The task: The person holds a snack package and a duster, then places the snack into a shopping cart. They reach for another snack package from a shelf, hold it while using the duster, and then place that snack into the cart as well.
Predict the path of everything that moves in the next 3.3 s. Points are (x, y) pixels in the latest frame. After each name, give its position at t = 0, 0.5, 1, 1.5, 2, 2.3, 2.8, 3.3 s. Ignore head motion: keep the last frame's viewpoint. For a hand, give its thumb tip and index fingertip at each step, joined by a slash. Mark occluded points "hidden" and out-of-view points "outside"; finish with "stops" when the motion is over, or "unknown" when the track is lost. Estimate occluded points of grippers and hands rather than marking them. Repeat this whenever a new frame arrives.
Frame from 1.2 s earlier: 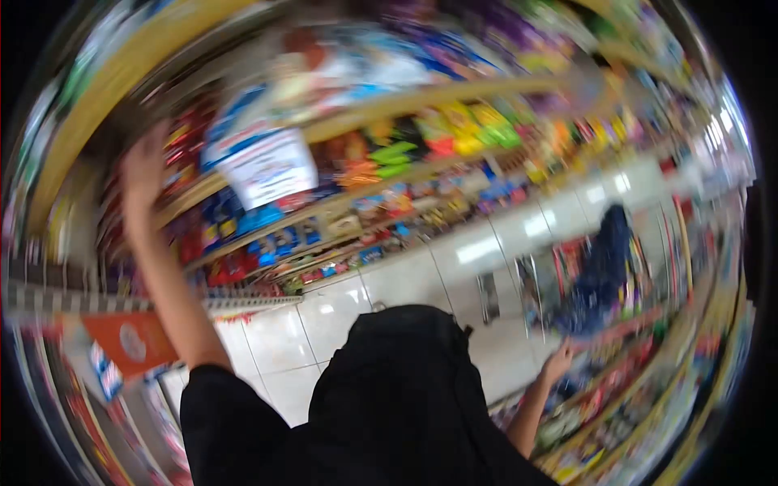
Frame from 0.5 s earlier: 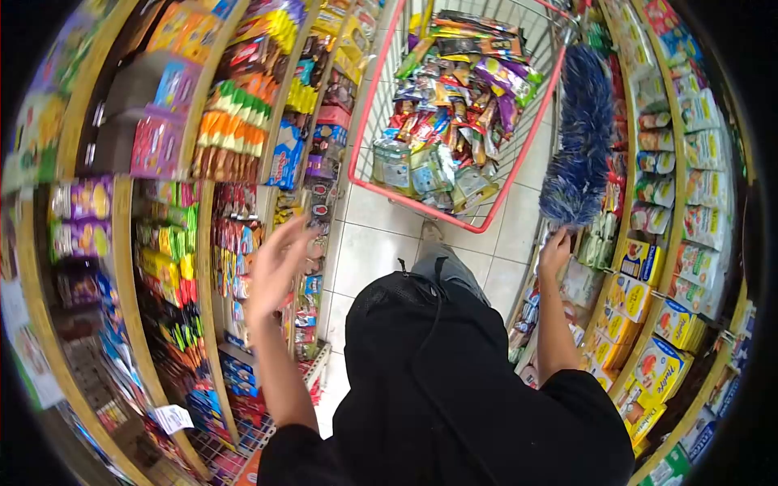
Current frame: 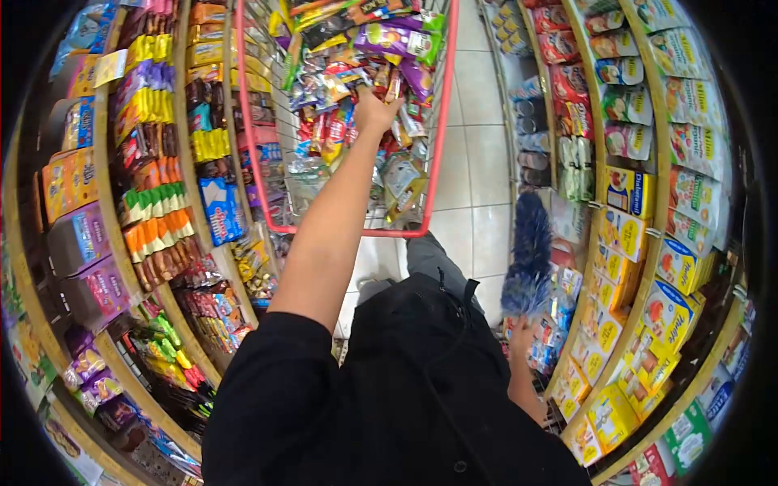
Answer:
blue fluffy duster: (529, 258) (564, 84) (268, 314) (343, 397) (315, 419) (312, 426) (329, 417) (338, 421)
red wrapped snack bar: (390, 85) (295, 194) (286, 350) (358, 402) (357, 448) (362, 433) stops
left hand: (401, 101)/(375, 92) (304, 219)/(304, 215) (294, 360)/(290, 348) (358, 403)/(354, 399) (354, 453)/(351, 448) (355, 441)/(351, 436) (369, 426)/(363, 426) (367, 430)/(363, 431)
right hand: (525, 315)/(518, 325) (552, 184)/(548, 189) (369, 304)/(378, 293) (376, 382)/(379, 370) (359, 409)/(360, 393) (357, 414)/(359, 399) (354, 407)/(353, 395) (371, 409)/(371, 395)

